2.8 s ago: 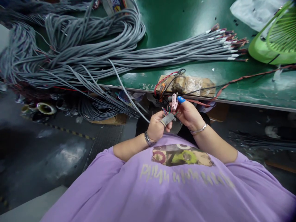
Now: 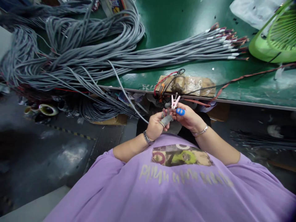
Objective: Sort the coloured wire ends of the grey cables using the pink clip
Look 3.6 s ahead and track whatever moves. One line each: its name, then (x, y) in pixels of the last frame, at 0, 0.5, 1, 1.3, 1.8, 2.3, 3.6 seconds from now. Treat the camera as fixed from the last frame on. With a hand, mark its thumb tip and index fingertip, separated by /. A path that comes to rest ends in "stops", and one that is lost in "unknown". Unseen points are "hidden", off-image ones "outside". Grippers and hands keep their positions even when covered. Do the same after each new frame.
left hand: (172, 115)/(171, 119) (171, 117)/(169, 122) (172, 115)/(171, 120) (173, 114)/(171, 118) (171, 116)/(170, 120) (167, 115)/(165, 118) (169, 118)/(167, 121)
right hand: (175, 110)/(169, 108) (169, 115)/(171, 109) (181, 92)/(171, 103) (182, 90)/(171, 100) (186, 89)/(171, 101) (177, 92)/(171, 101) (180, 88)/(173, 99)

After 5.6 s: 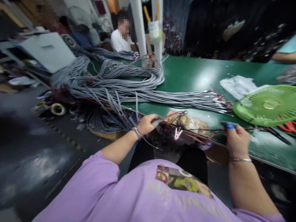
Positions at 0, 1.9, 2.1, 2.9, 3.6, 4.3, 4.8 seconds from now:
bunch of grey cables: hidden (147, 134) (132, 138) (134, 131) (136, 123) (138, 127) (139, 127)
left hand: (161, 121)/(162, 119) (181, 181)/(186, 181) (167, 158)/(163, 160) (165, 170)/(162, 164) (164, 143)/(166, 143) (172, 157)/(166, 154) (173, 154)/(167, 153)
right hand: (227, 125)/(224, 127) (224, 126)/(223, 130) (223, 126)/(227, 134) (162, 154)/(163, 152) (163, 152)/(165, 149) (165, 148)/(167, 147) (165, 145)/(169, 146)

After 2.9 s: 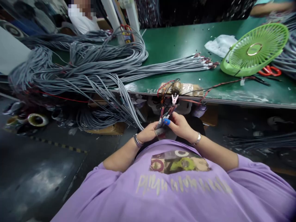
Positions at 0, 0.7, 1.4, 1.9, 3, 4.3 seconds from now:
bunch of grey cables: (129, 106) (130, 100) (133, 102) (134, 102) (135, 99) (131, 98)
left hand: (169, 131)/(165, 130) (162, 111)/(164, 113) (173, 121)/(167, 122) (173, 118)/(168, 121) (173, 113)/(170, 120) (166, 110)/(164, 115)
right hand: (164, 119)/(164, 119) (164, 120)/(165, 118) (165, 114)/(166, 115) (164, 111)/(168, 114) (169, 107)/(172, 112) (167, 112)/(170, 113)

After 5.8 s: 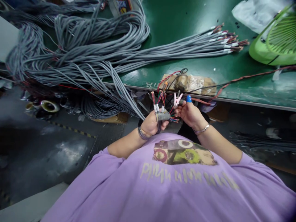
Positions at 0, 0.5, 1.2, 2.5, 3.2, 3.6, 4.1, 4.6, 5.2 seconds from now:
left hand: (171, 114)/(167, 117) (174, 111)/(171, 112) (176, 112)/(173, 112) (175, 112)/(170, 117) (174, 111)/(169, 115) (175, 110)/(169, 115) (175, 112)/(170, 117) (173, 116)/(168, 120) (179, 120)/(172, 123)
right hand: (187, 92)/(177, 104) (184, 86)/(174, 97) (186, 87)/(173, 98) (186, 87)/(174, 98) (182, 93)/(178, 101) (182, 89)/(172, 99) (180, 89)/(173, 98) (183, 101)/(174, 110) (172, 112)/(174, 113)

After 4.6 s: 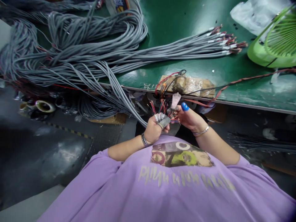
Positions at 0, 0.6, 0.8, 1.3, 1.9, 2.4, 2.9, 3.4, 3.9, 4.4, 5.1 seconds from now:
left hand: (171, 118)/(167, 123) (178, 123)/(170, 125) (178, 124)/(171, 128) (171, 113)/(165, 117) (171, 118)/(166, 121) (168, 115)/(165, 119) (174, 114)/(169, 118) (174, 114)/(169, 118) (175, 114)/(168, 118) (172, 116)/(167, 121) (173, 112)/(168, 116)
right hand: (182, 103)/(172, 112) (170, 115)/(172, 116) (171, 116)/(172, 117) (180, 89)/(170, 102) (166, 113)/(168, 114) (183, 99)/(175, 108) (182, 89)/(173, 99) (181, 88)/(173, 99) (183, 89)/(173, 99) (185, 90)/(171, 101) (183, 90)/(171, 100)

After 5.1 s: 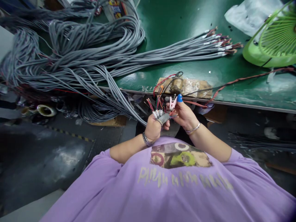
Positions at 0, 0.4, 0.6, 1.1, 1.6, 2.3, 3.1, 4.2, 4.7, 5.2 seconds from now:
left hand: (171, 113)/(166, 118) (170, 113)/(166, 118) (170, 114)/(166, 119) (169, 119)/(165, 124) (172, 121)/(166, 125) (165, 119)/(163, 123) (172, 116)/(167, 119) (172, 116)/(165, 122) (173, 115)/(168, 120) (172, 117)/(166, 123)
right hand: (180, 91)/(169, 101) (179, 90)/(170, 101) (181, 91)/(170, 100) (174, 113)/(170, 116) (170, 118)/(169, 120) (163, 115)/(167, 118) (176, 93)/(169, 103) (175, 96)/(170, 102) (178, 90)/(169, 101) (184, 90)/(170, 102)

